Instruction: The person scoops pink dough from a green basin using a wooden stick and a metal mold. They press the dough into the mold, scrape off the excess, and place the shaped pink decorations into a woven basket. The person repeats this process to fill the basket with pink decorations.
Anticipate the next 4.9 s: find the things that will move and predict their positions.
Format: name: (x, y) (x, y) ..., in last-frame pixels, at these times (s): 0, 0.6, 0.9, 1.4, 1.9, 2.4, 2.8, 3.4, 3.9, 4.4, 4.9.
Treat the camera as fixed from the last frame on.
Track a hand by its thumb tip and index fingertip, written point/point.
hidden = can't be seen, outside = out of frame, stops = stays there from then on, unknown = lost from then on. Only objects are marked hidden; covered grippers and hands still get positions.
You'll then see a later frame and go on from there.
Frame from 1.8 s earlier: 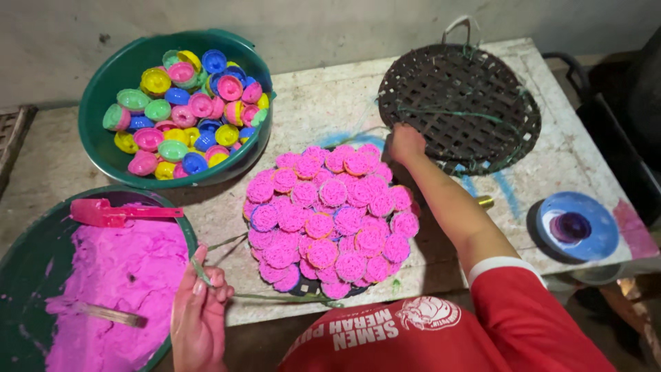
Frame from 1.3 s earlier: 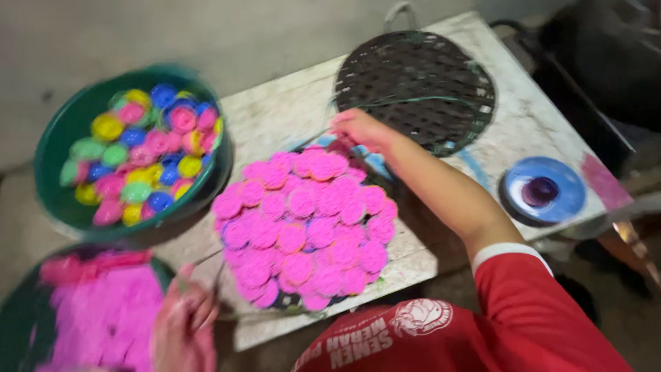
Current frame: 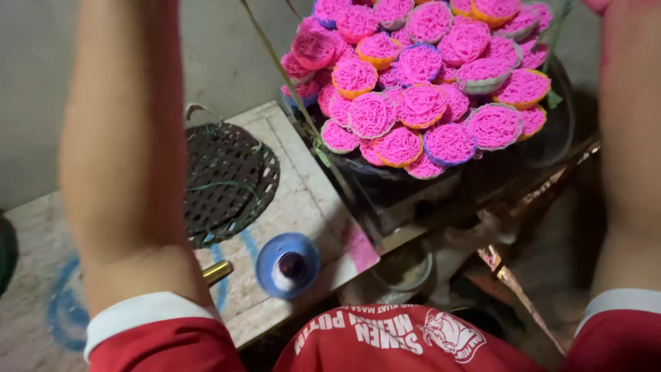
woven tray loaded with pink dough cakes: (418, 88) (418, 71) (421, 67) (444, 46) (444, 46) (444, 46) (444, 46) hidden hidden hidden hidden
large metal wok lid: (547, 114) (547, 114) (547, 114) (547, 114) (560, 64) (610, 11) (483, 19) (427, 75) (422, 77) (426, 49) (426, 49)
left hand: (204, 38)/(218, 54) outside outside (225, 111)/(211, 107) (258, 259)/(245, 255) (265, 210)/(254, 203) (290, 201)/(278, 194) (292, 237)/(278, 229) (303, 240)/(290, 233) (321, 256)/(313, 261) outside

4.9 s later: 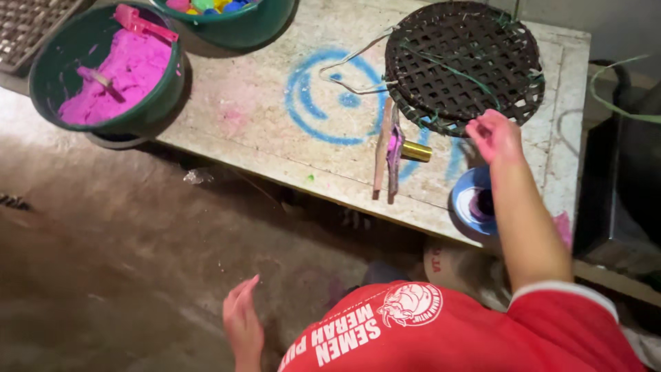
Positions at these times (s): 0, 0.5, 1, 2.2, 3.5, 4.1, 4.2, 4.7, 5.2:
dark woven tray with green string: (465, 65) (448, 68) (482, 67) (482, 94) (458, 94) stops
dark woven tray with white string handles: hidden (414, 125) (414, 125) (287, 82) (313, 123) stops
handful of colorful plastic molds: hidden hidden hidden hidden hidden (196, 7) (201, 5) (209, 9) (214, 14)
left hand: (249, 292)/(257, 281) (213, 209)/(217, 198) (311, 122)/(322, 122) (227, 92)/(223, 76) (162, 39)/(166, 28) outside outside outside/(202, 0) outside/(217, 1)
right hand: (487, 114)/(482, 109) (476, 95)/(476, 91) (454, 122)/(473, 114) (452, 112)/(464, 109) (234, 8)/(236, 5) (189, 17)/outside (187, 25)/outside (188, 21)/outside (195, 15)/outside

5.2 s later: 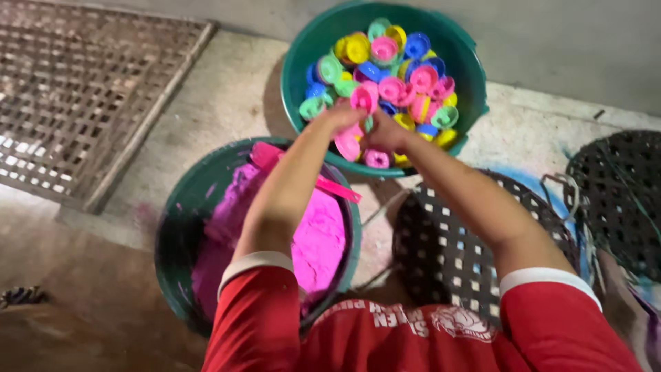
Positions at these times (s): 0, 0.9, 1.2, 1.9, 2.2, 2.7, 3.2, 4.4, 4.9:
handful of colorful plastic molds: (358, 122) (478, 251) (471, 257) (471, 257) (471, 257) (471, 257) (471, 257) hidden hidden
handful of mostly pink plastic molds: hidden hidden hidden (399, 104) (405, 103) (426, 90) (480, 253) (486, 257) (486, 257)
blue plastic mold: hidden hidden hidden hidden (446, 73) (479, 60) (567, 261) (613, 246) (613, 246)
left hand: (369, 112)/(366, 107) (495, 267)/(490, 248) (461, 229)/(460, 209) (399, 82)/(379, 74) (408, 84)/(394, 78) (426, 72)/(402, 67) (484, 246)/(466, 226) (423, 233)/(419, 222) (438, 237)/(439, 223)
right hand: (357, 146)/(356, 112) (494, 293)/(503, 249) (522, 242)/(517, 208) (405, 131)/(419, 72) (404, 133)/(419, 74) (420, 125)/(436, 67) (485, 286)/(492, 227) (458, 203)/(454, 194) (500, 181)/(495, 168)

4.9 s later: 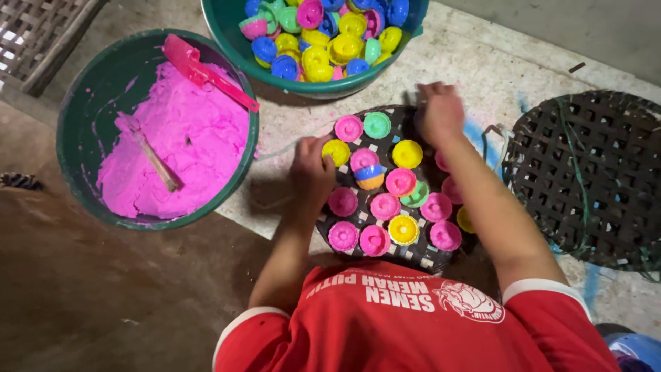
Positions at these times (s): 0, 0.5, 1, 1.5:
yellow plastic mold: (407, 154) (408, 151) (394, 147) (394, 147)
pink plastic mold: (442, 160) (442, 160) (442, 160) (447, 142)
left hand: (332, 153)/(333, 138) (367, 160)/(370, 157) (365, 154)/(366, 152) (385, 189)/(393, 178)
right hand: (422, 105)/(420, 90) (418, 145)/(420, 140) (444, 127)/(447, 109) (456, 141)/(459, 129)

